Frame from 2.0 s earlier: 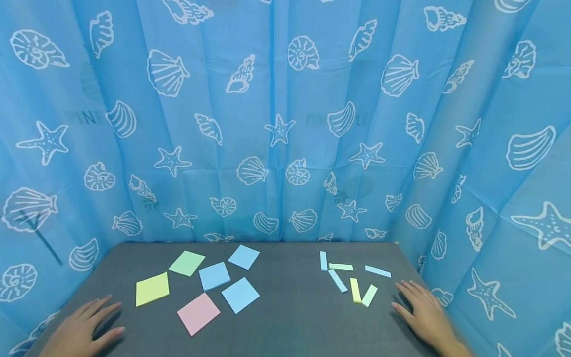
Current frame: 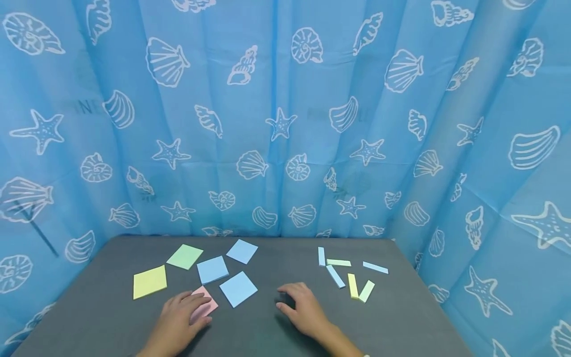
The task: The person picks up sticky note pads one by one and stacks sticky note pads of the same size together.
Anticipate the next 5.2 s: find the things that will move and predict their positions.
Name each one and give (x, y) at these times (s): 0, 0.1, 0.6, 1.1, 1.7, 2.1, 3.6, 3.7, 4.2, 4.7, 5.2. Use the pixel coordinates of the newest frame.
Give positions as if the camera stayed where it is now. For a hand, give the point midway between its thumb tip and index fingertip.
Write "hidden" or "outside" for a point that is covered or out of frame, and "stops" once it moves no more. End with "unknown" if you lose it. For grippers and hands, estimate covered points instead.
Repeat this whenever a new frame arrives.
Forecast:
blue square sticky note pad: (238, 290) (238, 290) (238, 289) (242, 287) (259, 286) stops
left hand: (216, 311) (221, 310) (235, 311) (241, 306) (253, 300) (256, 295) (258, 283) (258, 284) (259, 286) (259, 288) (252, 286)
right hand: (282, 297) (277, 296) (256, 299) unknown

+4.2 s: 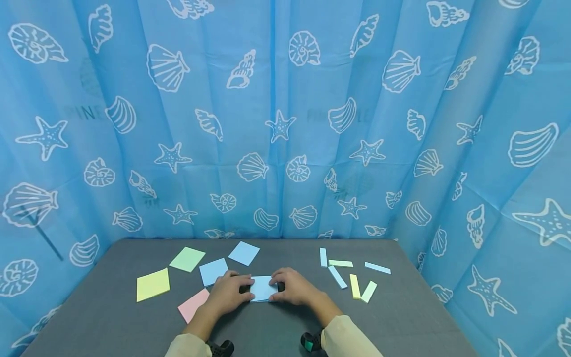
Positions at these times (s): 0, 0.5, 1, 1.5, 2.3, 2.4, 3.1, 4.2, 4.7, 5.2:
left hand: (260, 288) (261, 290) (254, 288) (242, 282) (226, 277) (226, 277) (224, 274) (223, 274) (216, 273) (213, 272)

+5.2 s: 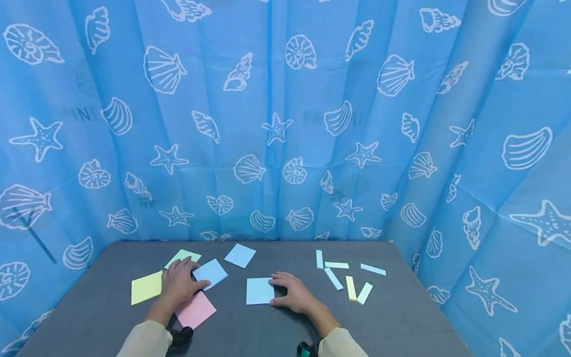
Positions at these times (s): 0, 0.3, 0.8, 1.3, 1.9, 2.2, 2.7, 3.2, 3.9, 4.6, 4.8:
blue square sticky note pad: (211, 274) (212, 272) (215, 273) (223, 273) (238, 284) (244, 286) (253, 287) (257, 288) (260, 287) stops
left hand: (209, 275) (211, 272) (214, 269) (221, 269) (238, 279) (242, 282) (252, 289) (256, 296) stops

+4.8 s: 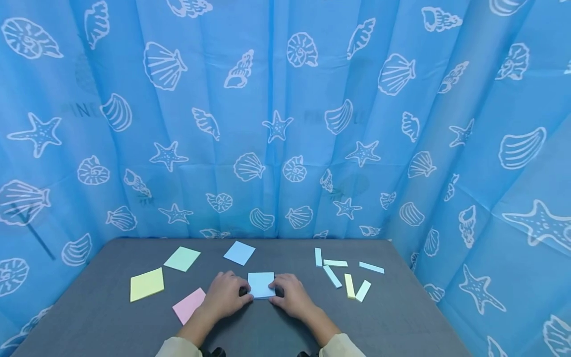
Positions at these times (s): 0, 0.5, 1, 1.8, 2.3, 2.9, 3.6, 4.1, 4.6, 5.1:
blue square sticky note pad: (239, 253) (239, 253) (240, 252) (233, 256) (226, 262) (227, 268) stops
left hand: (257, 293) (247, 271) (245, 267) (240, 271) (239, 278) (236, 280) (234, 276) (233, 273) (231, 272) (224, 269)

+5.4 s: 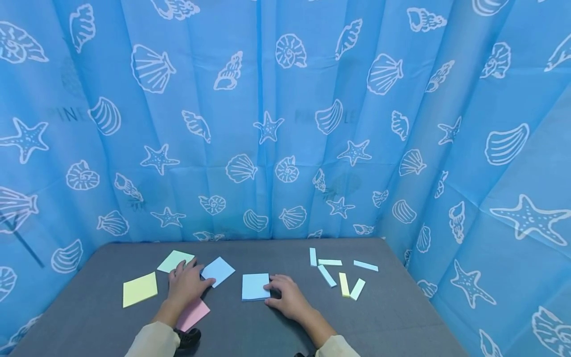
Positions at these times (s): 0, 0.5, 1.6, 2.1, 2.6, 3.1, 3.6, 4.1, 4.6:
blue square sticky note pad: (218, 272) (219, 271) (224, 269) (238, 282) (250, 284) (254, 284) stops
left hand: (214, 273) (214, 271) (215, 264) (231, 272) (248, 283) (255, 291) (254, 293) (251, 296) (251, 299)

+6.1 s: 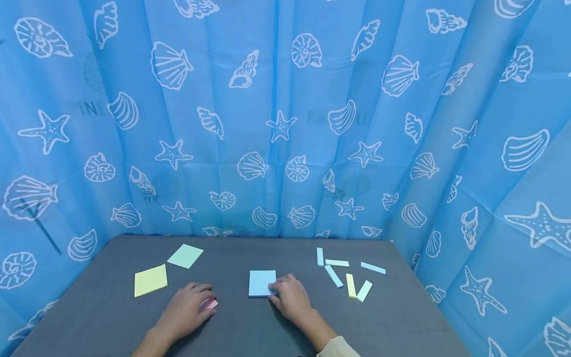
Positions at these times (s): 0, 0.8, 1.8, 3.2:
left hand: (222, 305) (212, 293) stops

